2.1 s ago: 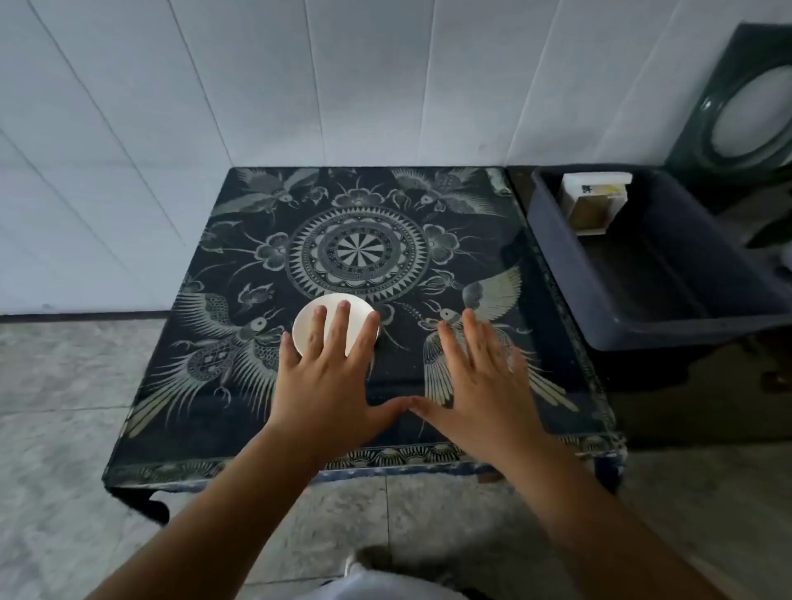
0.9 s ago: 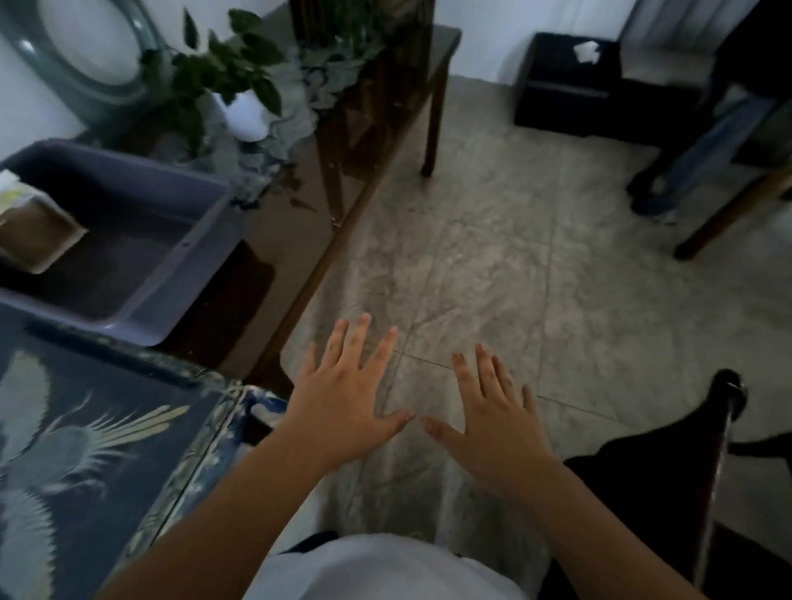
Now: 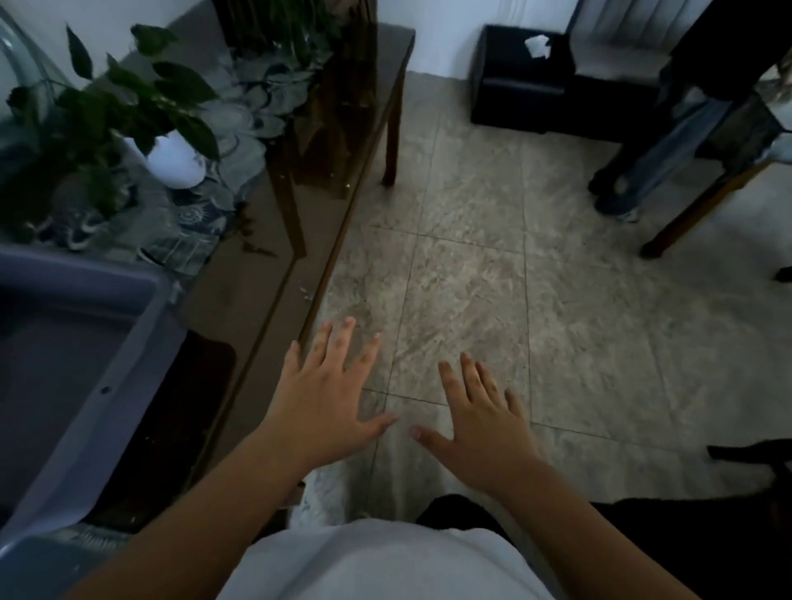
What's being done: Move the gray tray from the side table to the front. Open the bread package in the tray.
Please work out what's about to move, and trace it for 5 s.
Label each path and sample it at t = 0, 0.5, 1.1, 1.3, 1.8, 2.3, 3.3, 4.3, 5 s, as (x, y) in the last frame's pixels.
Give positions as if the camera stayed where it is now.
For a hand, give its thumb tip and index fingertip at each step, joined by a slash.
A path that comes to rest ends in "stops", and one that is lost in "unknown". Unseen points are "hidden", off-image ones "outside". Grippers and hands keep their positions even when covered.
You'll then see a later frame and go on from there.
white paper bread bag: outside outside outside outside outside outside outside (69, 406) (60, 400)
left hand: (396, 408)/(374, 326) (261, 362)/(191, 323) (171, 426)/(51, 445) (135, 424)/(14, 438) (73, 424)/outside outside outside (54, 436)/(7, 409) outside
right hand: (414, 424)/(445, 356) (277, 360)/(264, 301) (171, 414)/(114, 366) (139, 425)/(83, 372) (90, 418)/(44, 364) outside outside (41, 389)/(32, 379) (30, 369)/(37, 364)

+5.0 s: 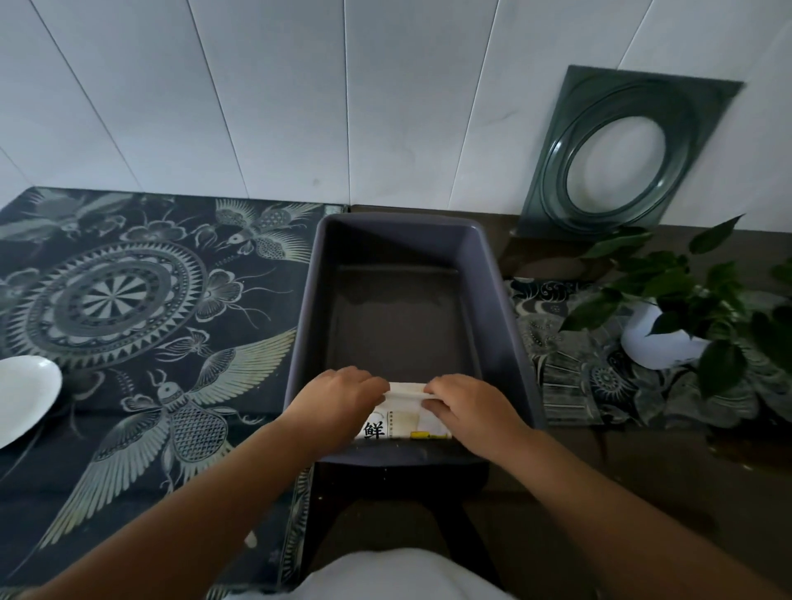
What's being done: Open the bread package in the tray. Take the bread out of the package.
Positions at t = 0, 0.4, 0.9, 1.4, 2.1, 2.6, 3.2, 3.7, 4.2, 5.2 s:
white paper bread bag: (402, 414) (400, 414) (400, 412) (395, 412) (407, 404) (385, 383) (391, 392) (389, 392) (383, 385) (386, 360)
stack of brown bread slices: hidden hidden hidden hidden (397, 396) (392, 393) (387, 390) (384, 392) (375, 389) hidden
left hand: (375, 397)/(378, 392) (372, 408)/(379, 396) (375, 396)/(381, 379) (370, 381)/(368, 394) (379, 420)/(386, 414) (360, 410)/(381, 401) (335, 443)/(358, 398) (338, 425)/(351, 395) (347, 430)/(356, 393) (361, 407)/(373, 375)
right hand: (422, 398)/(427, 394) (421, 413)/(426, 397) (416, 392)/(428, 397) (415, 386)/(417, 394) (416, 366)/(418, 377) (390, 366)/(397, 366) (448, 432)/(460, 403) (436, 426)/(457, 407) (394, 384)/(416, 392) (358, 384)/(361, 381)

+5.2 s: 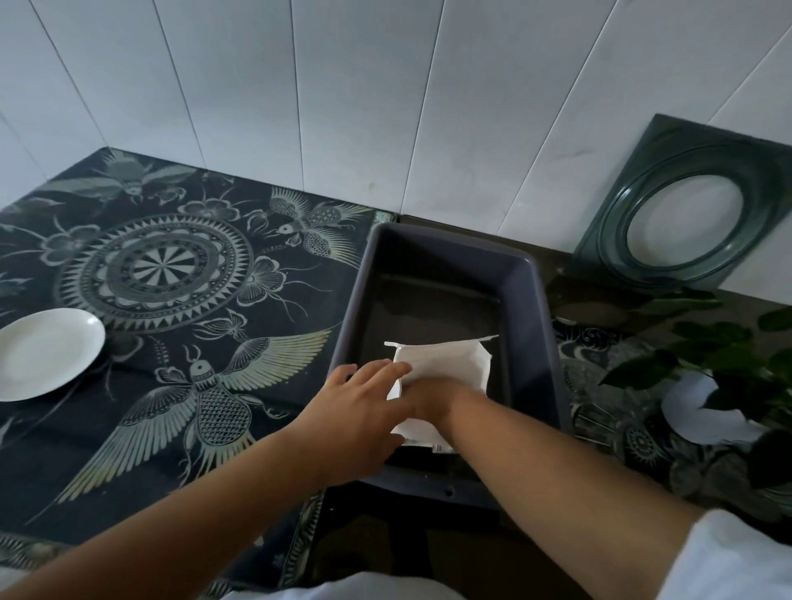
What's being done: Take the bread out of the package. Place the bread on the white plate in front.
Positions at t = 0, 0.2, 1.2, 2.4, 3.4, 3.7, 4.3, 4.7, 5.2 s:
white paper bread bag: (436, 390) (441, 396) (448, 409) (434, 408) stops
stack of brown bread slices: hidden hidden (428, 409) (492, 359) (463, 530) (467, 545) outside outside hidden
left hand: (402, 434)/(419, 402) (413, 447)/(428, 404) (441, 450)/(436, 361) (477, 366)/(462, 301) (440, 523)/(430, 467) (443, 541)/(425, 505) outside outside unknown
right hand: (393, 403)/(395, 400) (394, 408)/(399, 401) (442, 403)/(439, 399) (488, 357)/(476, 309) (498, 511)/(478, 482) (506, 542)/(482, 494) outside outside unknown

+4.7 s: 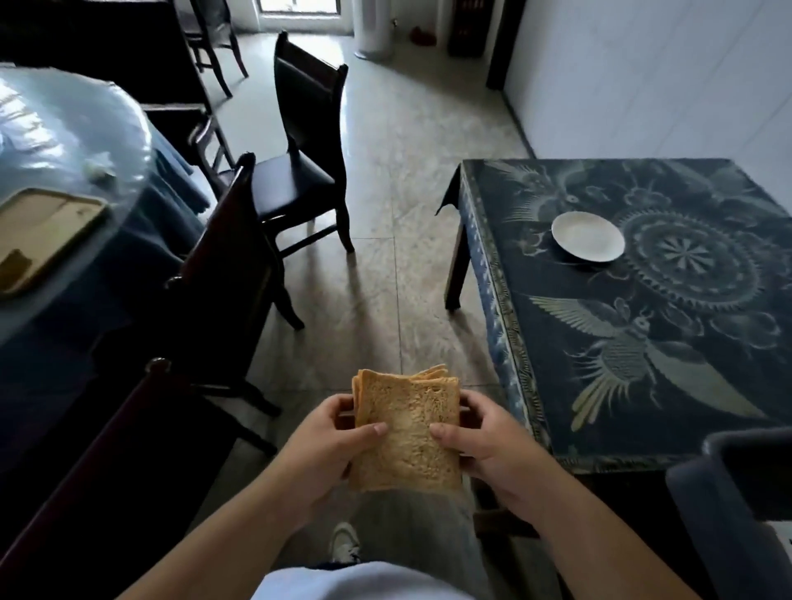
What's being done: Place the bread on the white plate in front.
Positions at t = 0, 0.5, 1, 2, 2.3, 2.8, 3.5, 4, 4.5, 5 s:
stack of brown bread slices: (406, 430) (317, 363) (334, 258) (370, 124) (425, 136) (499, 178) (548, 191) (588, 212) (604, 227) (607, 223)
left hand: (392, 429)/(376, 404) (297, 360)/(293, 344) (320, 255)/(314, 250) (360, 111)/(361, 122) (420, 126)/(425, 131) (499, 163)/(505, 173) (552, 176)/(558, 182) (592, 199)/(594, 205) (607, 214)/(613, 216) (599, 214)/(607, 215)
right hand: (425, 432)/(434, 397) (334, 363)/(345, 341) (346, 252)/(353, 245) (383, 117)/(389, 124) (433, 127)/(443, 143) (507, 173)/(519, 189) (558, 195)/(568, 202) (598, 216)/(609, 222) (607, 230)/(620, 243) (602, 224)/(621, 238)

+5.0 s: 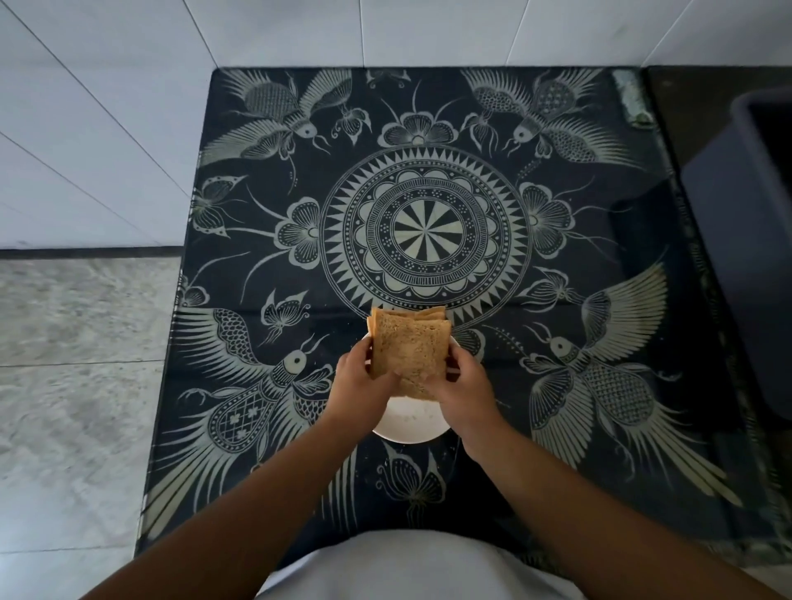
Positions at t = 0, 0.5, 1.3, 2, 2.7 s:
stack of brown bread slices: (408, 353) (413, 362) (412, 377) stops
left hand: (398, 368)/(375, 335) (402, 395)/(378, 354) (397, 420)/(382, 382) (399, 443)/(391, 400) (403, 412)/(393, 377)
right hand: (418, 368)/(436, 336) (425, 388)/(449, 353) (417, 417)/(431, 385) (418, 425)/(433, 396) (409, 396)/(432, 358)

